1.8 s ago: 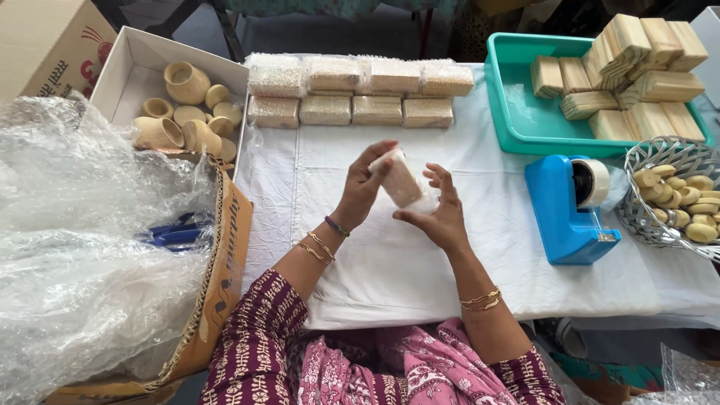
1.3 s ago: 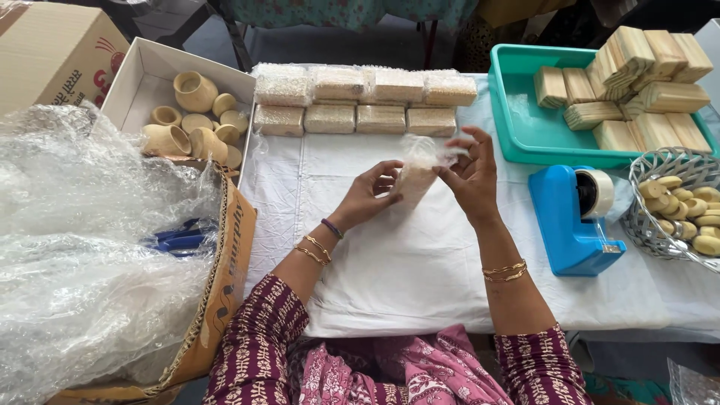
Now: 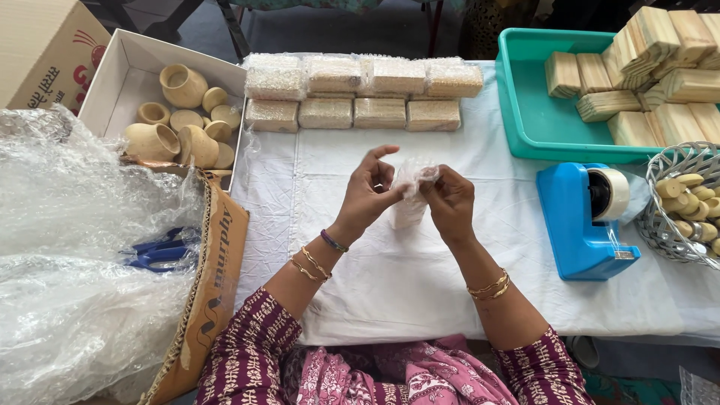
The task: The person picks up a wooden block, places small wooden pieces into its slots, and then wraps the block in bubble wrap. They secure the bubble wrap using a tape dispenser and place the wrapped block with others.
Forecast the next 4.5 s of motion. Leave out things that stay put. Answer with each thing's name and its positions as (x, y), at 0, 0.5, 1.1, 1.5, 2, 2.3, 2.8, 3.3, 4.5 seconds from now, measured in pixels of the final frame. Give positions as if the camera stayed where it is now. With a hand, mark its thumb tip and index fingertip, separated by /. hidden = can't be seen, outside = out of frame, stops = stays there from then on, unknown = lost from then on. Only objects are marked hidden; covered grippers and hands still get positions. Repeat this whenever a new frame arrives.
bubble-wrapped wooden block: (409, 200) (404, 202) (407, 218) (410, 215) (406, 215) (403, 217) (405, 215) (411, 209) (397, 217)
left hand: (407, 186)/(395, 151) (396, 177)/(397, 180) (408, 187)/(404, 189) (415, 195)/(417, 179) (412, 194)/(413, 178) (406, 192)/(408, 185) (408, 193)/(415, 180) (413, 202)/(419, 173) (399, 195)/(397, 189)
right hand: (421, 180)/(420, 180) (414, 184)/(425, 167) (415, 191)/(414, 175) (420, 188)/(424, 182) (418, 190)/(423, 189) (413, 197)/(411, 180) (419, 189)/(420, 185) (428, 184)/(431, 179) (405, 209)/(403, 176)

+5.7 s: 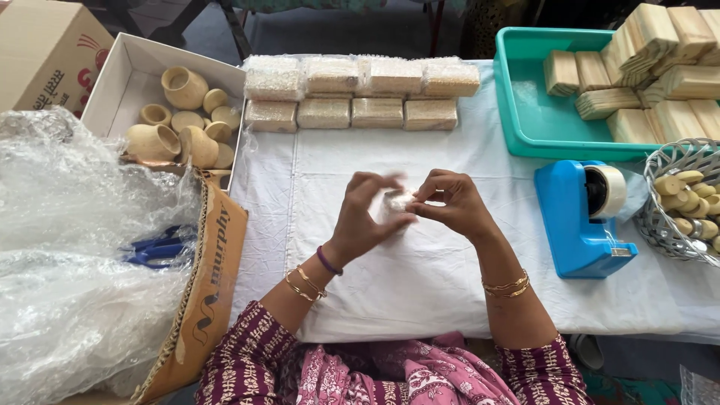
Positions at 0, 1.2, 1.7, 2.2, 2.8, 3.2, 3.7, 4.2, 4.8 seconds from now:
strip of clear tape: hidden hidden (615, 230) (618, 263) (430, 234) (414, 215) hidden hidden hidden
left hand: (415, 225)/(409, 192) (409, 213)/(413, 196) (410, 213)/(415, 197) (411, 214)/(415, 197) (414, 211)/(417, 196) (412, 211)/(418, 198) (403, 200)/(409, 193) (361, 182)/(387, 164) (379, 215)/(375, 177)
right hand: (410, 207)/(419, 205) (622, 237)/(624, 240) (623, 244)/(629, 252) (615, 259)/(657, 269) (448, 232)/(466, 224) (419, 213)/(438, 220) (407, 205)/(428, 222) (404, 211)/(414, 195) (429, 217)/(422, 178)

